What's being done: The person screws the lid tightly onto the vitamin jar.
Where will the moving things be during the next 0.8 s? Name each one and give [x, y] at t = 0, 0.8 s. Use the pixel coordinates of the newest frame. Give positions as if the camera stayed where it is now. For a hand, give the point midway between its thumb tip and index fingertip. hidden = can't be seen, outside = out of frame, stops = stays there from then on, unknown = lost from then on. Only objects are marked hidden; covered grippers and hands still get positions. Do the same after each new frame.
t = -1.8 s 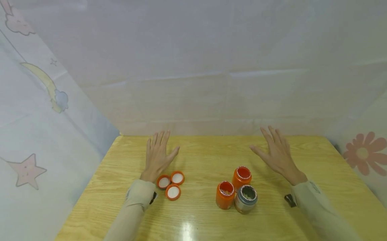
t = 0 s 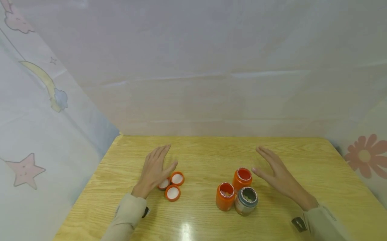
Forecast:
right hand: [259, 159] [255, 170]

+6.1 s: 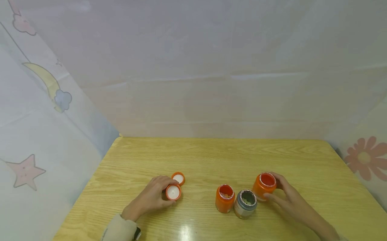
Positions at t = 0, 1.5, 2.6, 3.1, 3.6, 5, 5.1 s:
orange vitamin jar: [264, 186] [276, 212] [259, 228] [250, 230] [243, 231] [240, 233] [240, 233]
orange lid with white liner: [173, 192] [175, 193] [180, 194] [180, 195] [181, 195] [184, 197] [185, 198]
left hand: [180, 196] [180, 195] [184, 197] [184, 198] [185, 197] [189, 199] [190, 199]
right hand: [270, 185] [284, 212] [263, 229] unknown

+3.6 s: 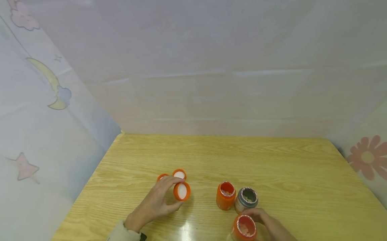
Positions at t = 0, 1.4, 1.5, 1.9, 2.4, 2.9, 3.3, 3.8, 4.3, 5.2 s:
orange vitamin jar: [244, 228] [240, 230] [240, 230] [240, 230] [239, 230] [238, 230] [237, 230] [235, 229] [233, 229] [229, 228]
orange lid with white liner: [182, 191] [185, 194] [186, 194] [190, 197] [194, 200] [197, 204] [197, 205] [202, 208] [207, 210] [211, 216]
left hand: [187, 194] [190, 195] [191, 196] [195, 198] [200, 201] [204, 206] [203, 207] [208, 210] [213, 212] [219, 219]
right hand: [251, 226] [245, 228] [244, 229] [243, 230] [241, 229] [240, 229] [239, 229] [237, 229] [236, 229] [232, 230]

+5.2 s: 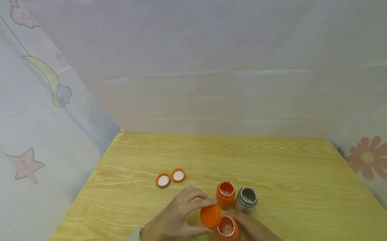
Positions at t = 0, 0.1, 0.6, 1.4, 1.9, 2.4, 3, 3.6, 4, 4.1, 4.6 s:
orange lid with white liner: [210, 216] [211, 216] [214, 221] [215, 224] [215, 225] [216, 224] [216, 225] [223, 227] [229, 229] stops
left hand: [218, 219] [219, 219] [221, 226] [223, 230] [224, 230] [225, 230] [226, 229] [227, 227] [233, 230] [234, 230] [232, 232]

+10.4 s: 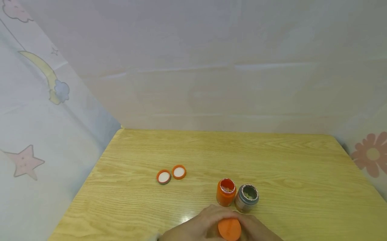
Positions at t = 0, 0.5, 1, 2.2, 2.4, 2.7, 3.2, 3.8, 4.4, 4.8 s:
orange vitamin jar: [229, 232] [229, 232] [229, 231] [250, 227] [255, 226] [263, 223] [271, 212] [275, 195] [274, 182] [275, 180]
orange lid with white liner: [230, 229] [229, 228] [229, 228] [255, 225] [260, 222] [267, 219] [276, 207] [280, 190] [278, 176] [279, 174]
left hand: [240, 232] [235, 229] [237, 229] [227, 222] [225, 220] [219, 215] [209, 205] [202, 195] [195, 188] [189, 182]
right hand: [227, 230] [227, 229] [227, 229] [247, 234] unknown

